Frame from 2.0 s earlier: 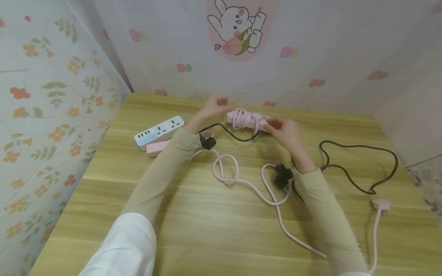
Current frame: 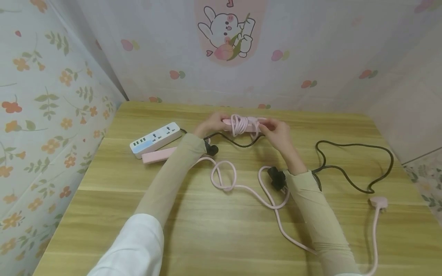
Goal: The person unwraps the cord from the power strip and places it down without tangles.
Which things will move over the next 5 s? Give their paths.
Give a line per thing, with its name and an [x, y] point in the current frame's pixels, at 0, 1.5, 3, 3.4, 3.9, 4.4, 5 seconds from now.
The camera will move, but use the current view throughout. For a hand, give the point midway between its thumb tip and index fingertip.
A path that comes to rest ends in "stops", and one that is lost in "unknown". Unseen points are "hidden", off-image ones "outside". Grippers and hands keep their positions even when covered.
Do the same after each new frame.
pink power strip with cord: [245, 125] [235, 106] [222, 134] [222, 135] [223, 136] stops
left hand: [234, 127] [222, 108] [208, 137] [209, 138] [210, 140] stops
right hand: [262, 124] [263, 114] [236, 132] [237, 136] [238, 139] [239, 141] [240, 144]

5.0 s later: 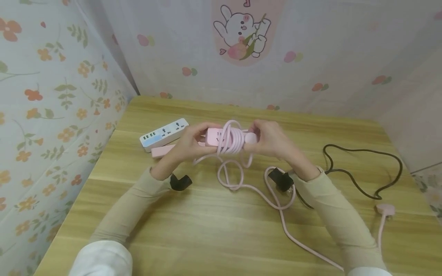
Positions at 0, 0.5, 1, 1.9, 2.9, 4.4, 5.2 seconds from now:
pink power strip with cord: [235, 137] [236, 136] [235, 134] [232, 128] [226, 126] [224, 125] [213, 112]
left hand: [222, 140] [222, 138] [222, 136] [215, 129] [204, 125] [200, 124] [193, 116]
right hand: [251, 143] [251, 143] [249, 137] [250, 138] [267, 135] [284, 131] [297, 155]

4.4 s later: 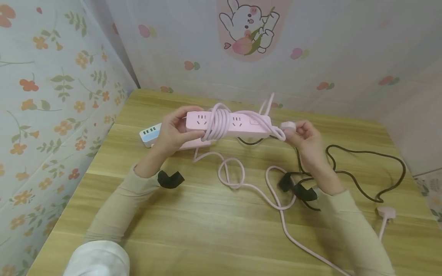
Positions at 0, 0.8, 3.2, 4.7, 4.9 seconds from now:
pink power strip with cord: [229, 123] [217, 110] [192, 105] [200, 106] [208, 108]
left hand: [204, 122] [196, 112] [170, 107] [178, 107] [184, 109]
right hand: [290, 131] [303, 156] unknown

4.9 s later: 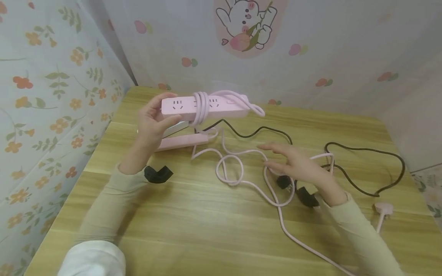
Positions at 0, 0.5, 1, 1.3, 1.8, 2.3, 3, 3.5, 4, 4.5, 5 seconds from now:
pink power strip with cord: [205, 105] [210, 109] [210, 121] [212, 122] [201, 104] [204, 121] [197, 106] [194, 101] [199, 125] [190, 102] [176, 89]
left hand: [181, 106] [185, 107] [185, 117] [189, 118] [179, 106] [180, 117] [176, 106] [168, 101] [178, 118] [172, 101] [155, 91]
right hand: [266, 157] [222, 134] [237, 121] [258, 105] [250, 141] [260, 110] [298, 131] [270, 138] [332, 77] [343, 104] [316, 147]

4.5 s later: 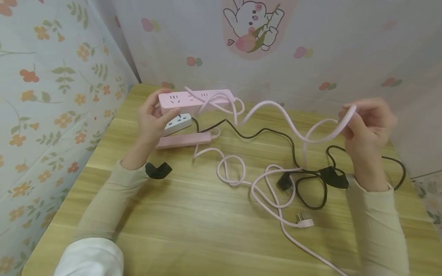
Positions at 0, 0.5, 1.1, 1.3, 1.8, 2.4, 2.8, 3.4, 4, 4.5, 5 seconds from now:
pink power strip with cord: [196, 100] [182, 88] [191, 93] [194, 93] [196, 96] [203, 100] [210, 104] [212, 118] [178, 110] [160, 113] [152, 139]
left hand: [177, 100] [161, 89] [167, 91] [170, 92] [173, 93] [178, 97] [184, 100] [186, 107] [154, 103] [137, 109] [129, 137]
right hand: [350, 107] [321, 149] [310, 150] [310, 154] [309, 159] [275, 137] [229, 127] [239, 116] [304, 103] [334, 119] [335, 134]

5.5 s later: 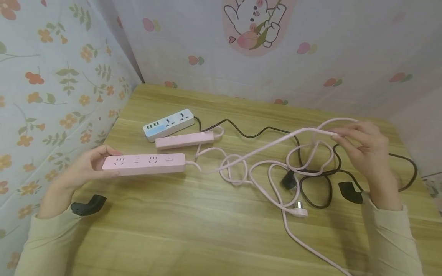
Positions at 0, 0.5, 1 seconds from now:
pink power strip with cord: [144, 163] [158, 165] hidden
left hand: [122, 167] [138, 169] unknown
right hand: [338, 136] [321, 144] unknown

